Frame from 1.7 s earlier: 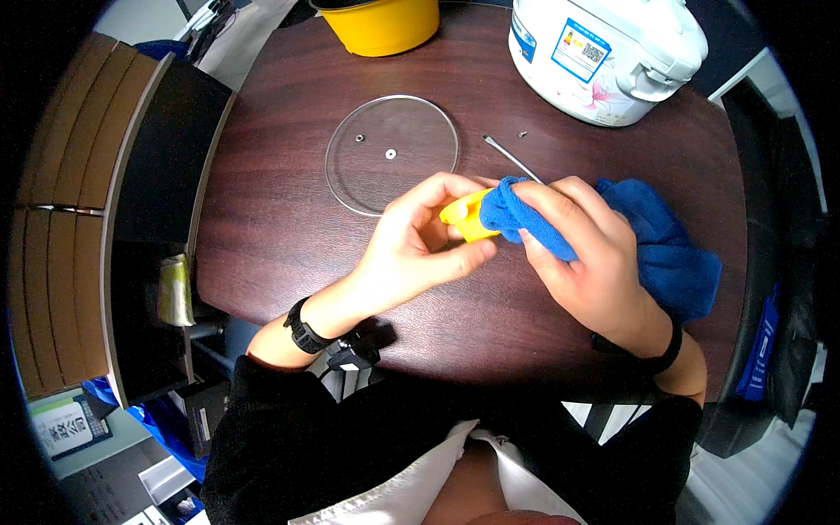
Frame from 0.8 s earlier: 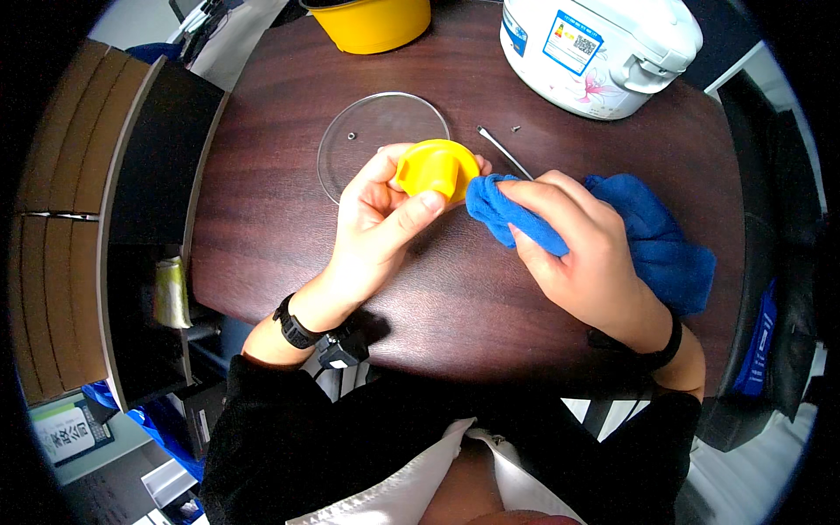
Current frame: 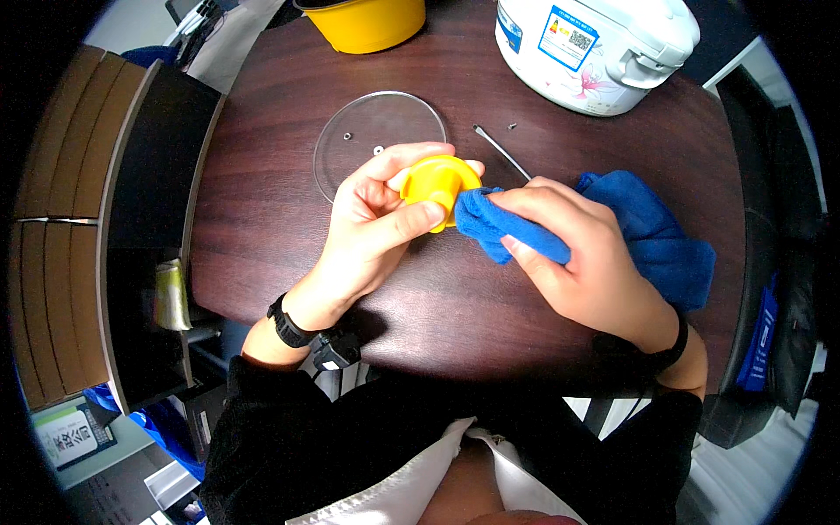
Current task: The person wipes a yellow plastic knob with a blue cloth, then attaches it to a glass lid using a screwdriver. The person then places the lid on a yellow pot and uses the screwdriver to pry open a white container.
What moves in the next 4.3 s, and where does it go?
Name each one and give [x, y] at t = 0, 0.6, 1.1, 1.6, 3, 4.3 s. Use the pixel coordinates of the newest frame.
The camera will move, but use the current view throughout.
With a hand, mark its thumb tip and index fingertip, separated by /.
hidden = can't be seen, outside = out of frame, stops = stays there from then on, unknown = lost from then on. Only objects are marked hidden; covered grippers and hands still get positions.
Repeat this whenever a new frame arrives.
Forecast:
yellow plastic knob: [440, 188] [457, 230] [427, 178] [455, 193] [333, 121] [346, 133]
blue cloth: [633, 236] [637, 235] [631, 237] [649, 244] [623, 245] [597, 284]
left hand: [440, 211]/[448, 143] [473, 259]/[470, 216] [426, 211]/[409, 152] [453, 226]/[458, 167] [331, 124]/[329, 91] [343, 106]/[345, 116]
right hand: [513, 247]/[494, 198] [514, 253]/[494, 204] [510, 268]/[491, 230] [531, 228]/[512, 176] [550, 227]/[542, 202] [355, 136]/[366, 121]

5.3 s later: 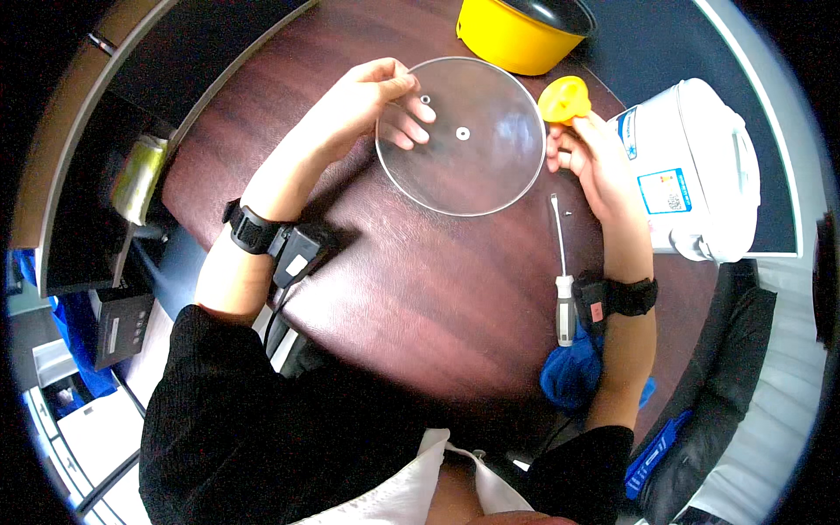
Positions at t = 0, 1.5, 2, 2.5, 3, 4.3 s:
yellow plastic knob: [564, 100] [507, 135] [493, 109] [499, 127] stops
glass lid: [462, 134] [505, 145] [491, 124] [495, 127] [490, 132] [487, 136]
left hand: [413, 78]/[418, 91] [457, 107]/[469, 99] [446, 95]/[465, 84] [455, 117]/[489, 100] [425, 98]/[507, 118] [419, 129]/[508, 112]
right hand: [576, 112]/[553, 113] [526, 127]/[485, 137] [547, 117]/[523, 95] [551, 116]/[528, 98] [549, 120]/[524, 102] [547, 119]/[523, 103]

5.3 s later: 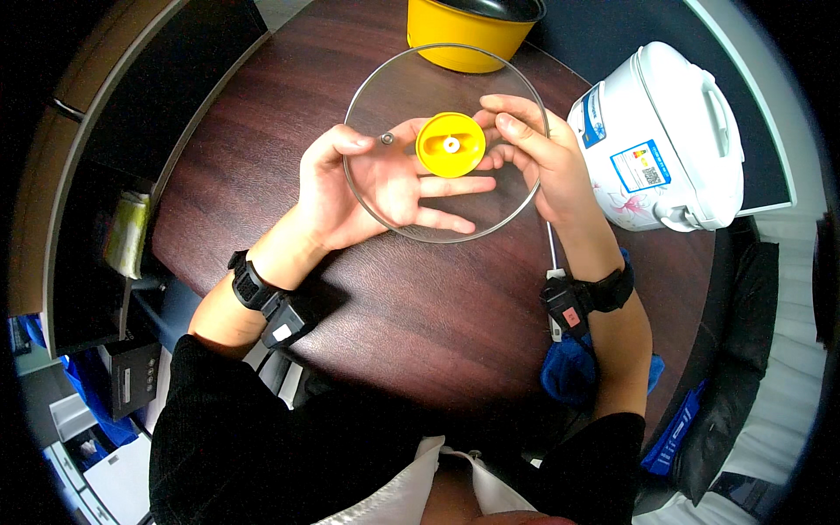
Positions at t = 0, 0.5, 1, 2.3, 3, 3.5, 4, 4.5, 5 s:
yellow plastic knob: [450, 144] [447, 144] [427, 118] [426, 114] [430, 120] [433, 125] [433, 128] [445, 142] [451, 156]
glass lid: [448, 144] [446, 146] [429, 124] [423, 121] [429, 124] [430, 127] [430, 129] [442, 143] [451, 157]
small metal screw: hidden hidden hidden hidden hidden hidden [515, 143] [489, 152] [465, 156]
left hand: [365, 126]/[467, 116] [362, 138]/[461, 112] [347, 108]/[451, 98] [345, 101]/[446, 89] [352, 118]/[449, 93] [352, 124]/[450, 99] [358, 129]/[451, 101] [374, 144]/[461, 115] [393, 166]/[468, 131]
right hand: [504, 118]/[480, 103] [500, 119]/[477, 107] [569, 168]/[560, 172] [521, 129]/[515, 134] [521, 134]/[522, 132] [519, 137]/[523, 136] [519, 141]/[520, 140] [499, 162]/[505, 149] [477, 165]/[484, 157]

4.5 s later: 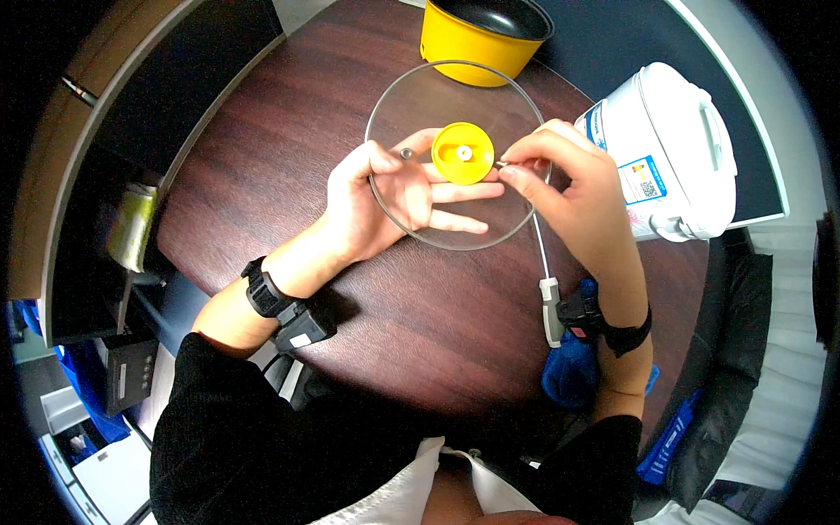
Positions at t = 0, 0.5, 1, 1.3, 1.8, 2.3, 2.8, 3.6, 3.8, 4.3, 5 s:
yellow plastic knob: [462, 152] [467, 166] [469, 171] [466, 170] [459, 152] [452, 143] [456, 139] [456, 143] [457, 144] [459, 145] [471, 145]
glass lid: [459, 154] [467, 167] [472, 172] [470, 170] [466, 155] [463, 147] [467, 143] [467, 149] [470, 150] [471, 151] [487, 155]
small metal screw: [501, 164] [478, 167] [480, 172] [478, 171] [473, 156] [473, 149] [466, 145] [467, 148] [468, 149] [476, 150] hidden
left hand: [398, 151]/[476, 128] [414, 172]/[483, 143] [422, 191]/[482, 146] [430, 190]/[481, 148] [436, 183]/[471, 132] [442, 186]/[457, 127] [442, 196]/[463, 120] [438, 198]/[466, 126] [438, 200]/[468, 129] [443, 189]/[471, 135] [465, 219]/[477, 131]
right hand: [511, 174]/[517, 162] [489, 176]/[496, 169] [492, 182]/[496, 175] [488, 179]/[496, 174] [484, 165]/[491, 161] [473, 149]/[489, 155] [470, 151]/[484, 149] [472, 154]/[491, 154] [473, 152]/[490, 156] [476, 149]/[490, 163] [491, 155]/[496, 172]

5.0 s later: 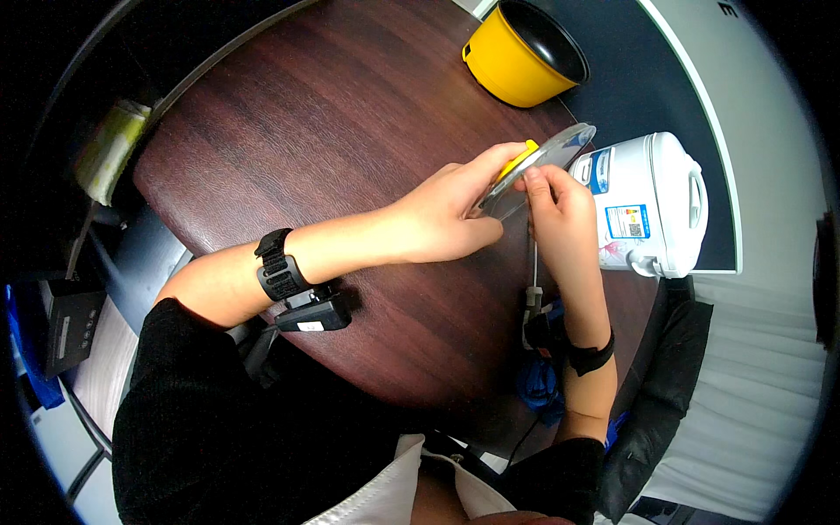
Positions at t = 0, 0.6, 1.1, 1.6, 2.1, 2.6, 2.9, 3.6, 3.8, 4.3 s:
yellow plastic knob: [518, 157] [522, 156] [520, 155] [520, 162] [521, 168] stops
right hand: [524, 170]/[519, 185] [527, 169]/[514, 186] [522, 172]/[520, 190] [524, 173]/[519, 187] [523, 182]/[531, 189] [523, 180]/[530, 190] [530, 177]/[518, 203] [520, 188]/[535, 193] [521, 187]/[529, 193] [526, 190]/[520, 204]

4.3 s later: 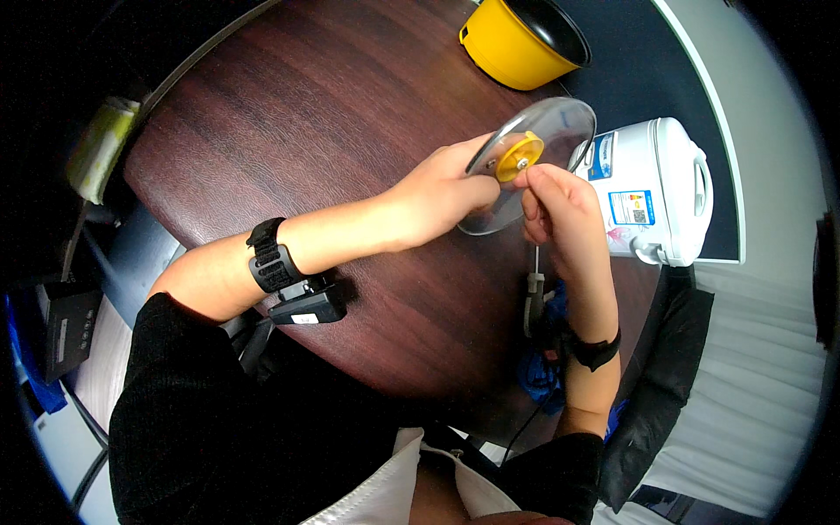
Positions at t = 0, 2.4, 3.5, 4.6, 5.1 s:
yellow plastic knob: [518, 156] [508, 172] [515, 169] [514, 157] [526, 139]
glass lid: [526, 165] [514, 178] [525, 177] [522, 166] [539, 158]
left hand: [483, 195]/[520, 146] [480, 195]/[513, 161] [483, 206]/[525, 151] [478, 194]/[522, 147] [487, 196]/[535, 123]
right hand: [526, 174]/[520, 189] [514, 174]/[520, 189] [516, 172]/[518, 188] [519, 172]/[532, 174] [520, 160]/[518, 172]

